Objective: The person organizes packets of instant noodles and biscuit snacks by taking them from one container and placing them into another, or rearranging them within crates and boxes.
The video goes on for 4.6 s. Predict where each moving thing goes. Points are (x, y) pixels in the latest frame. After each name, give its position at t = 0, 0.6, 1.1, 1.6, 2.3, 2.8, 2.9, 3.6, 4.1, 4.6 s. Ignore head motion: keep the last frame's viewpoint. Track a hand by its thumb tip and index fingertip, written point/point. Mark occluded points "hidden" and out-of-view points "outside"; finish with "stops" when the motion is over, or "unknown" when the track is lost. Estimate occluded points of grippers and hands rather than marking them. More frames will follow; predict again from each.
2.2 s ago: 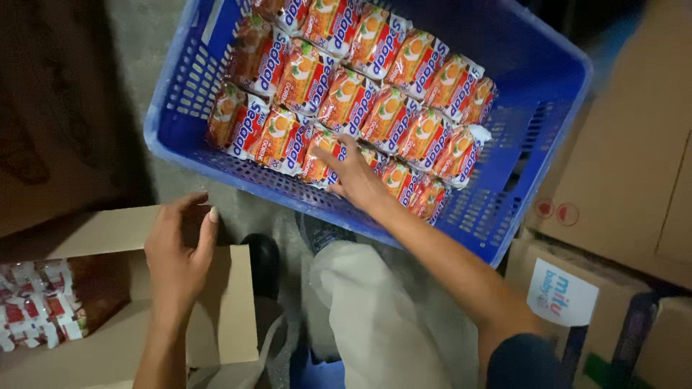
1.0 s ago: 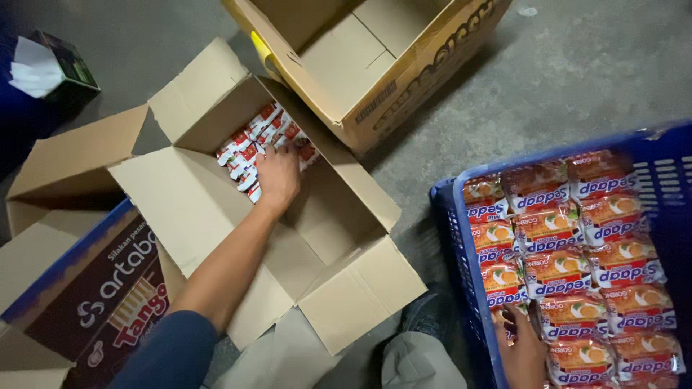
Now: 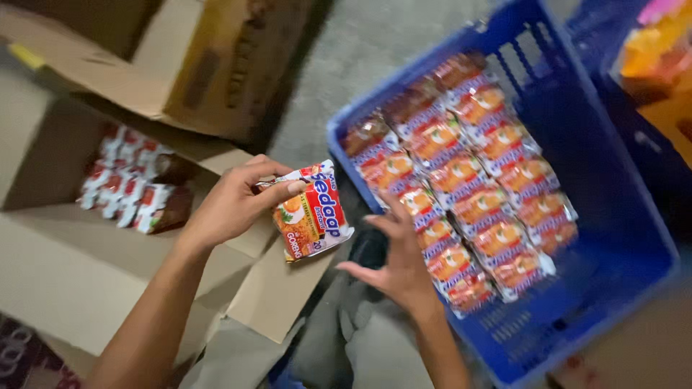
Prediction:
Sedaap instant noodle packet: (309, 212) (393, 236) (448, 252) (354, 186) (446, 230) stops
Sedaap instant noodle packet: hidden hidden hidden hidden hidden (167, 186) (170, 190) (223, 177) (382, 235) (485, 269)
left hand: (299, 187)/(301, 180) (340, 189)/(354, 180) (301, 163)/(301, 157) (134, 220)/(140, 211) (135, 177)/(115, 161) (184, 197)/(156, 190) (174, 201)/(167, 197) (206, 162)/(202, 140) (381, 210)/(376, 184) (346, 167)/(346, 160)
right hand: (341, 263)/(368, 217) (384, 283)/(418, 241) (442, 284)/(464, 256) (357, 213)/(356, 191) (452, 235)/(452, 221) (445, 244)/(445, 229) (445, 242)/(446, 229) (446, 252)/(453, 233) (376, 285)/(397, 231) (465, 297)/(498, 268)

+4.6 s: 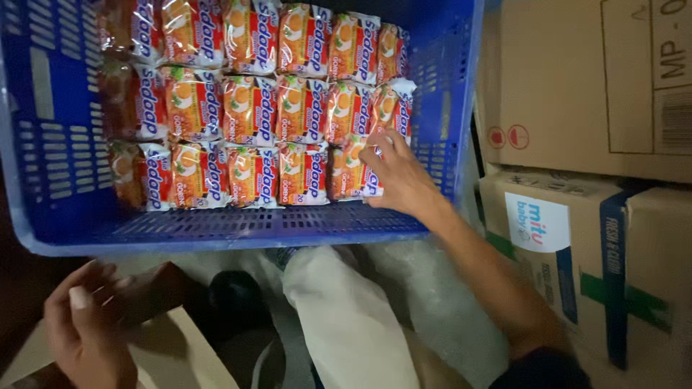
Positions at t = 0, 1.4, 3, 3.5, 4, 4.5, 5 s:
Sedaap instant noodle packet: (355, 170) (206, 187) hidden hidden hidden (347, 183) (347, 183)
Sedaap instant noodle packet: hidden hidden (20, 383) outside outside (195, 283) (213, 65)
left hand: (75, 293)/(89, 272) outside (44, 383)/outside outside outside (116, 314)/(119, 282) (83, 225)/(0, 206)
right hand: (367, 205)/(360, 159) (222, 205)/(231, 165) unknown

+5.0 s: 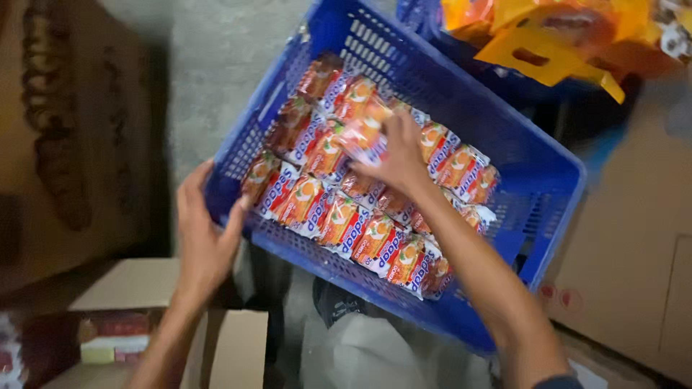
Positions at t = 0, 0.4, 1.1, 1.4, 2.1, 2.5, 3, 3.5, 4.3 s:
Sedaap instant noodle packet: (368, 132) (328, 84) (202, 97) (237, 122) (335, 66) stops
Sedaap instant noodle packet: (114, 337) (114, 337) (114, 337) (114, 337) (114, 337) (149, 295) (174, 279) (210, 263) (118, 327)
left hand: (245, 202)/(210, 163) (237, 209)/(212, 173) (149, 290)/(81, 272) (191, 300)/(134, 282) (62, 317)/(31, 314) (180, 292)/(114, 285) (154, 287)/(106, 274) (203, 273)/(208, 258) (129, 360)/(139, 287)
right hand: (353, 171)/(381, 128) (324, 116)/(338, 61) (200, 136)/(204, 83) (244, 160)/(251, 95) (324, 178)/(322, 171) (320, 179)/(319, 172) (320, 181)/(318, 172) (316, 187)/(314, 180) (308, 189)/(305, 181)

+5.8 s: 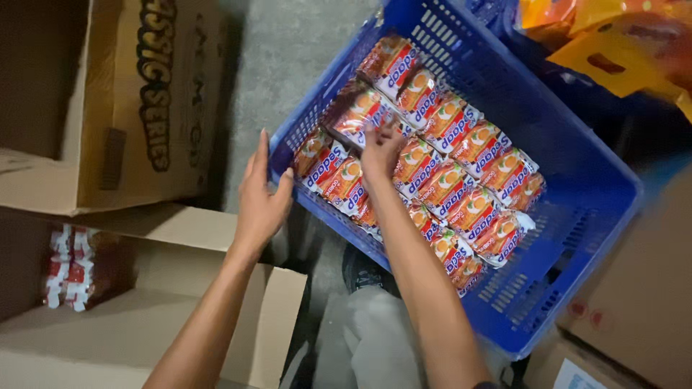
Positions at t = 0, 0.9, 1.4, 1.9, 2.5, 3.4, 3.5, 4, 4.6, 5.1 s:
Sedaap instant noodle packet: hidden hidden hidden (74, 273) (70, 287) outside (41, 267) (242, 236) (354, 178) (322, 160)
left hand: (290, 174)/(264, 132) (273, 215)/(242, 162) (158, 290)/(140, 270) (113, 278)/(69, 263) (117, 246)/(98, 248) outside outside (225, 208)/(214, 182) (264, 162)/(265, 135) (275, 167)/(268, 135)
right hand: (363, 125)/(380, 131) (367, 157)/(404, 125) (341, 200)/(338, 190) (362, 195)/(357, 188) (366, 192)/(363, 184) (357, 178)/(355, 167) (353, 176)/(354, 167) (276, 232)/(288, 184) (370, 173)/(375, 174) (332, 163)/(340, 161)

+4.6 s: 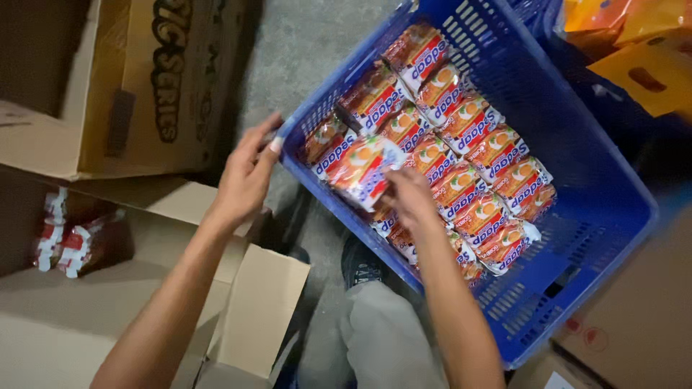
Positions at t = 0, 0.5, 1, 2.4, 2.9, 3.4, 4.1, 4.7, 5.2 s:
Sedaap instant noodle packet: (365, 171) (333, 148) (334, 148) stops
Sedaap instant noodle packet: (84, 246) (84, 246) (84, 246) (114, 228) (131, 243) (270, 243) (405, 150) (411, 136) (260, 105)
left hand: (274, 144)/(278, 115) (285, 150)/(281, 115) (289, 152)/(278, 116) (97, 234)/(90, 232) (104, 269)/(96, 245) (248, 228)/(269, 217) (255, 175)/(249, 145) (257, 177)/(250, 149) (88, 260)/(60, 238)
right hand: (381, 168)/(386, 169) (342, 152)/(350, 151) (344, 156)/(354, 157) (369, 179)/(367, 171) (376, 178)/(371, 171) (330, 218)/(319, 195) (430, 164)/(436, 158) (428, 144)/(439, 144) (273, 125)/(289, 89)

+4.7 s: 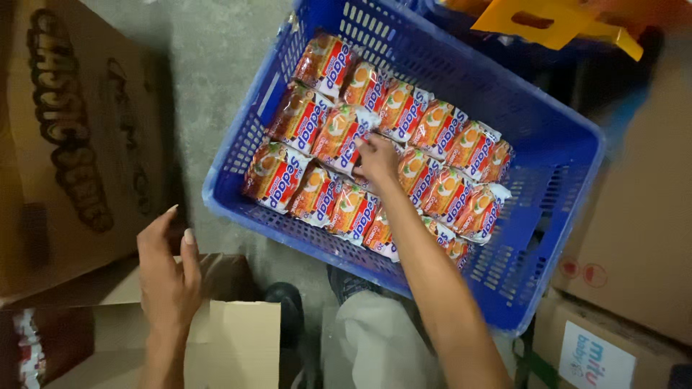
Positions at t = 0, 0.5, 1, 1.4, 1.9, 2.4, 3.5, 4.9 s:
Sedaap instant noodle packet: (344, 138) (181, 163) (347, 132) stops
Sedaap instant noodle packet: (32, 365) (32, 365) (32, 365) (32, 365) (55, 354) (42, 360) (146, 336) (390, 157)
left hand: (185, 236)/(171, 211) (28, 383)/outside (119, 290)/(93, 289) (47, 358)/outside (62, 353)/(55, 347) (49, 357)/(45, 363) (93, 321)/(103, 326) (310, 189)/(310, 175)
right hand: (357, 142)/(371, 137) (199, 177)/(204, 138) (354, 186)/(354, 186) (347, 195)/(353, 194) (364, 185)/(363, 182) (371, 179)/(365, 178) (263, 236)/(251, 224) (397, 150)/(406, 151)

